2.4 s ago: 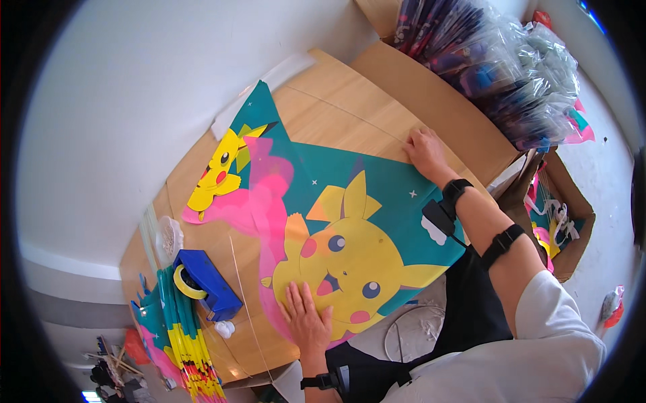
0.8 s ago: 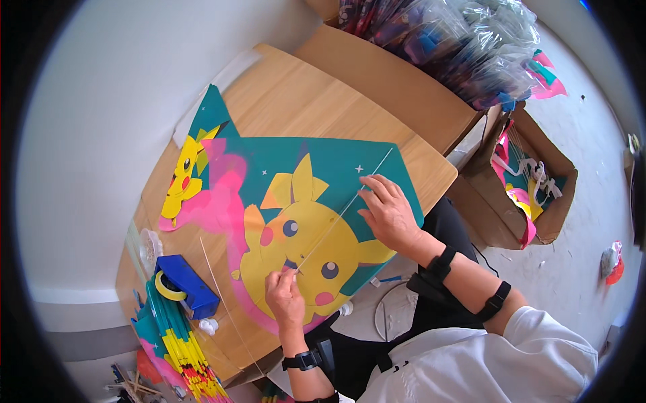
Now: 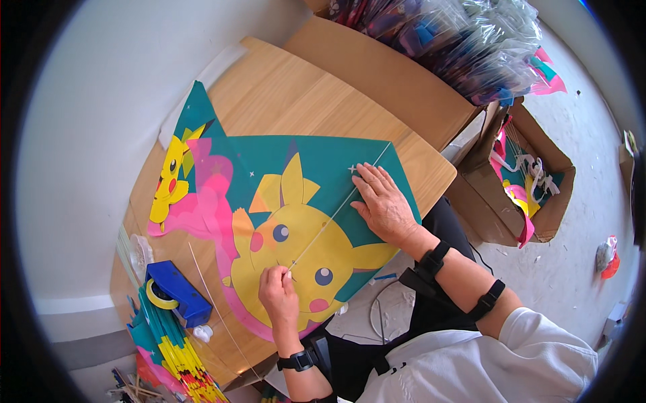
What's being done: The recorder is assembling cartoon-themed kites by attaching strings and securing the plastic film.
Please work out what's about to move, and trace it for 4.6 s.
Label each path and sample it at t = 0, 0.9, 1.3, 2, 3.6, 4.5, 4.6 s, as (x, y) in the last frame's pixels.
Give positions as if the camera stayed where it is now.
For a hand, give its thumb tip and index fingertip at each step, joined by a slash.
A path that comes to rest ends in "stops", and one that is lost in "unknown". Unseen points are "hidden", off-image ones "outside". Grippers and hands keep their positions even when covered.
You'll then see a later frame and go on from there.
thin white kite rod: (334, 215) (332, 214) (321, 226) (282, 281) stops
thin white kite rod: (216, 316) (216, 316) (216, 316) (225, 313) (271, 361) (254, 328) (236, 312)
strip of clear tape: hidden hidden hidden hidden (195, 330) (279, 353) (279, 351)
left hand: (287, 275)/(285, 272) (321, 228)/(320, 226) (317, 236)/(314, 230) (258, 344)/(258, 347) (208, 336)/(211, 340) (361, 401)/(360, 401) (362, 401)/(362, 400)
right hand: (356, 204)/(358, 178) (358, 204)/(360, 177) (359, 203)/(358, 174) (287, 334)/(294, 333) (295, 367)/(301, 368) (263, 329)/(268, 329) (242, 309)/(247, 308)

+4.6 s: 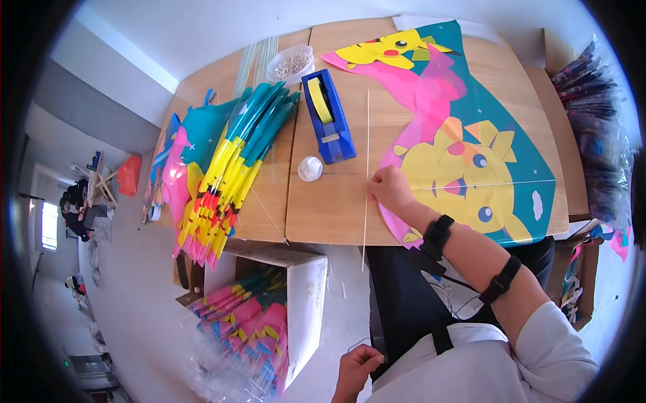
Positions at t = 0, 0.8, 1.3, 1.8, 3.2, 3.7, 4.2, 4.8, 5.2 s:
thin white kite rod: (367, 181) (367, 159) stops
strip of clear tape: (348, 252) (349, 251) (356, 259) (421, 256) (497, 184) (498, 183) (490, 187) stops
left hand: (381, 358)/(380, 357) (367, 357)/(366, 359) (363, 356)/(363, 358) (342, 341)/(341, 341) (390, 191)/(391, 189) (397, 189)/(398, 187) (402, 192)/(401, 193) stops
right hand: (372, 186)/(375, 188) (344, 159)/(348, 164) (340, 162)/(344, 162) (492, 160)/(497, 162) (552, 183)/(554, 186) stops

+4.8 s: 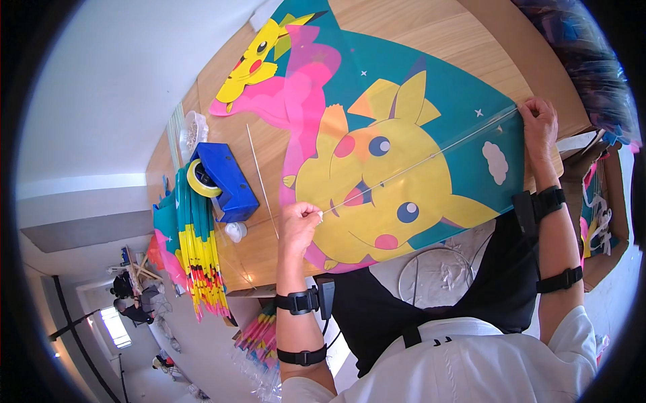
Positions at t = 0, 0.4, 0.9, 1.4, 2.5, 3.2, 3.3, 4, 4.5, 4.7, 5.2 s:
Pikachu kite film: (373, 141) (373, 141) (373, 141) (373, 141) (373, 141) (387, 119) (387, 119) (380, 124) (393, 129) (391, 146) (386, 157)
thin white kite rod: (420, 163) (420, 163) (420, 163) (420, 163) (420, 163) (441, 134) (443, 133) (440, 145) (457, 158) (443, 174) (443, 174)
strip of clear tape: (422, 158) (423, 159) (422, 160) (422, 161) (439, 149) (456, 132) (457, 132) (447, 145) (459, 158) (443, 174) (443, 174)
left hand: (320, 213)/(321, 213) (319, 211)/(319, 213) (320, 213)/(318, 213) (323, 213)/(316, 214) (507, 163)/(495, 121) (514, 102)/(519, 94) (516, 102)/(521, 98) (513, 110)/(510, 106) (454, 151)/(441, 145) (397, 245)/(386, 227) (428, 303)/(420, 261)
right hand: (522, 103)/(527, 107) (522, 103)/(527, 107) (523, 103)/(528, 106) (523, 103)/(528, 108) (519, 110)/(522, 113) (518, 111)/(526, 112) (520, 111)/(523, 111) (517, 114)/(513, 122) (546, 139)/(521, 144) (518, 214)/(513, 208) (466, 254)/(456, 243)

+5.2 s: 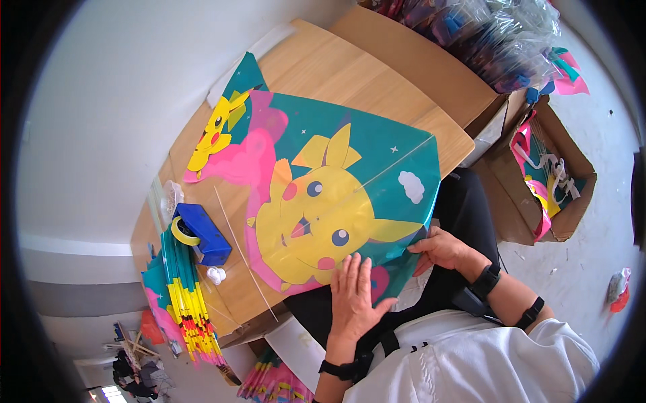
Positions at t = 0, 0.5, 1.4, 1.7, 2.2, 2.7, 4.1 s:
Pikachu kite film: (318, 186) (320, 185) (319, 184) (319, 184) (318, 183) (319, 181) (302, 168)
left hand: (390, 298)/(365, 259) (337, 278)/(341, 264) (387, 254)/(350, 216) (389, 258)/(355, 220) (373, 271)/(366, 241) (267, 235)/(266, 228) (319, 194)/(299, 170)
right hand: (412, 247)/(402, 242) (448, 195)/(448, 193) (406, 204)/(400, 170) (407, 203)/(400, 174) (435, 168)/(426, 152) (449, 153)/(429, 143) (415, 116)/(423, 121)

